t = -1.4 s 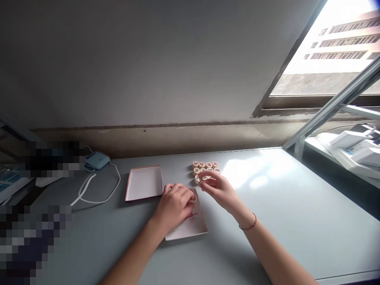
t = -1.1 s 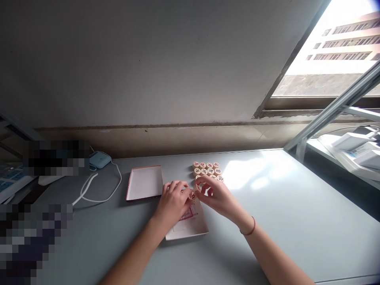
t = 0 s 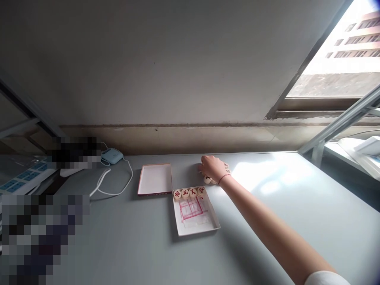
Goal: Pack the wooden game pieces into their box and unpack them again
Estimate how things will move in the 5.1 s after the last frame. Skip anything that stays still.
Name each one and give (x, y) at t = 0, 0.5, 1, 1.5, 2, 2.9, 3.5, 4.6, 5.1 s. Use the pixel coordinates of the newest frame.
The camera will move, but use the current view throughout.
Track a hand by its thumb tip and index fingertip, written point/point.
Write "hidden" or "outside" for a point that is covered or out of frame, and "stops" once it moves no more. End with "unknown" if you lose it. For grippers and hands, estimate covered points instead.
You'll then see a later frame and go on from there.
round wooden piece, red character: (201, 168) (194, 174) (188, 192) (184, 200) (180, 203) stops
round wooden piece, red character: (212, 164) (212, 164) (212, 164) (212, 164) (212, 164) (200, 174) (188, 184) (193, 197) (189, 201)
right hand: (203, 166)/(203, 167) (191, 173)/(192, 172) (187, 193)/(186, 191) (188, 205)/(180, 201) (187, 208)/(184, 209) (210, 167)/(209, 164) (187, 188)/(188, 186) (193, 202)/(193, 201) (195, 204)/(194, 204)

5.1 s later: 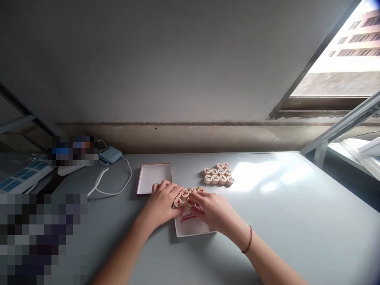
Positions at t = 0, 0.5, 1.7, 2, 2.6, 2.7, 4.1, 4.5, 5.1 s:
round wooden piece, red character: (220, 165) (220, 165) (193, 191) (200, 189) (201, 190) (200, 191) (196, 201) stops
round wooden piece, red character: (226, 165) (226, 165) (226, 165) (226, 165) (226, 165) (226, 165) hidden (211, 169) (215, 183)
left hand: (183, 205)/(186, 191) (185, 207)/(187, 191) (194, 199)/(195, 181) (187, 197)/(194, 189) (196, 205)/(196, 207) (195, 204)/(195, 206) (192, 194)/(193, 177) (200, 191)/(202, 173) (200, 205)/(204, 205)
right hand: (195, 205)/(194, 204) (190, 207)/(189, 204) (193, 188)/(193, 186) (199, 187)/(199, 186) (206, 194)/(200, 191) (206, 196)/(200, 193) (221, 164)/(226, 165) (209, 166)/(210, 170) (210, 184)/(210, 183)

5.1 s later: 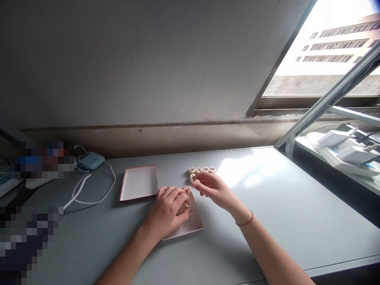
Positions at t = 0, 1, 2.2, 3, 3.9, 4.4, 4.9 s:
round wooden piece, red character: (195, 183) (189, 200) stops
round wooden piece, black character: (192, 169) (192, 169) (173, 188) (180, 198) (164, 217) stops
left hand: (184, 206)/(188, 205) (174, 207)/(172, 190) (171, 193)/(176, 181) (164, 223)/(168, 224) (155, 201)/(165, 196) (160, 203)/(166, 199) (162, 206)/(167, 199)
right hand: (192, 184)/(193, 183) (195, 204)/(189, 203) (169, 188)/(170, 186) (178, 201)/(174, 199) (169, 221)/(167, 223) (194, 167)/(196, 168) (192, 169)/(193, 167)

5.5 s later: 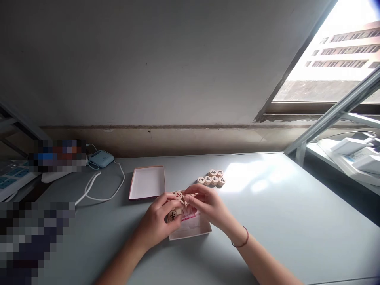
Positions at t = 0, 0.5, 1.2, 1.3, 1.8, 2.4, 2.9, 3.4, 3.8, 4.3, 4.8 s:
round wooden piece, black character: (186, 198) (193, 202) (181, 215) (181, 216) (181, 214) (181, 214) (181, 214) (181, 214) (181, 214) (181, 214) hidden
round wooden piece, black character: (213, 173) (213, 173) (213, 173) (213, 173) (206, 180) (192, 194) (206, 186) (199, 207) (192, 211) (189, 212) (191, 205)
left hand: (177, 213)/(184, 208) (180, 222)/(186, 221) (169, 204)/(178, 204) (169, 204)/(179, 204) (170, 205)/(179, 204) (193, 204)/(195, 188) (195, 220)/(193, 222) (192, 217)/(192, 221) (182, 218)/(182, 214) (179, 218)/(181, 214) (185, 210)/(185, 208)
right hand: (185, 198)/(185, 197) (195, 206)/(189, 203) (184, 220)/(180, 222) (184, 218)/(182, 219) (209, 173)/(207, 166) (186, 199)/(184, 192) (207, 187)/(203, 185) (201, 212)/(198, 211) (196, 216)/(197, 223) (194, 213)/(196, 214) (216, 171)/(219, 172)

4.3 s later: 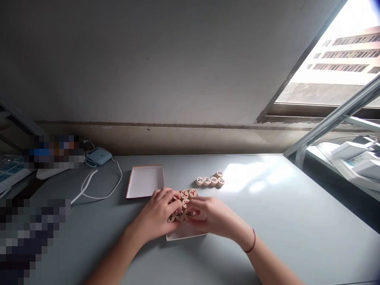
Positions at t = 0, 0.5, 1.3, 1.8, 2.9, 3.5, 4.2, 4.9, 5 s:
round wooden piece, black character: (188, 214) (188, 205) stops
round wooden piece, black character: (219, 174) (215, 179) (206, 191) (212, 191) (194, 202) stops
round wooden piece, black character: (199, 180) (199, 180) (199, 180) (199, 180) (199, 180) (199, 180) (191, 197) stops
shallow box with paper inside: (186, 216) (186, 216) (186, 216) (186, 216) (183, 205) stops
left hand: (176, 218)/(179, 214) (183, 211)/(183, 209) (194, 206)/(201, 200) (203, 219)/(202, 222) (189, 224)/(185, 223) (187, 210)/(184, 217) (188, 205)/(191, 192) (167, 219)/(170, 222) (167, 220)/(172, 221)
right hand: (192, 214)/(194, 214) (215, 171)/(218, 173) (202, 196)/(201, 191) (210, 198)/(206, 193) (200, 209)/(197, 211) (202, 185)/(198, 173) (188, 200)/(185, 193) (189, 201)/(186, 196) (189, 201)/(186, 196)

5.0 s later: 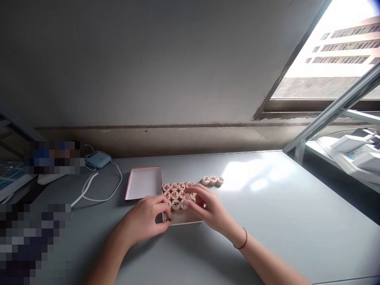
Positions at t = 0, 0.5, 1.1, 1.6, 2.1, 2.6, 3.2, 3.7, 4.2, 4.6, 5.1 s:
round wooden piece, black character: (188, 197) (170, 216) (168, 218) (168, 218) (168, 218) (168, 218) (168, 218) (168, 218) hidden hidden hidden
round wooden piece, black character: (206, 180) (206, 180) (206, 180) (202, 184) (187, 198) (189, 199) (188, 202) (178, 217) stops
round wooden piece, black character: (213, 179) (213, 179) (213, 179) (213, 179) (213, 179) (213, 179) (213, 179) (213, 179) (204, 185) (196, 190) (198, 189)
left hand: (165, 220)/(170, 221) (161, 209)/(168, 212) (163, 200)/(170, 203) (174, 206)/(180, 203) (178, 208)/(185, 196) (175, 218)/(179, 220) (173, 213)/(180, 218) (169, 201)/(175, 204) (173, 204)/(179, 208) (183, 206)/(185, 193) (185, 211)/(186, 214)
right hand: (187, 201)/(184, 196) (174, 220)/(175, 219) (197, 187)/(195, 178) (200, 188)/(196, 182) (187, 202)/(185, 197) (187, 203)/(186, 199) (186, 210)/(184, 204) (183, 222)/(177, 223) (209, 182)/(205, 172) (192, 192)/(192, 190) (195, 188)/(196, 189)

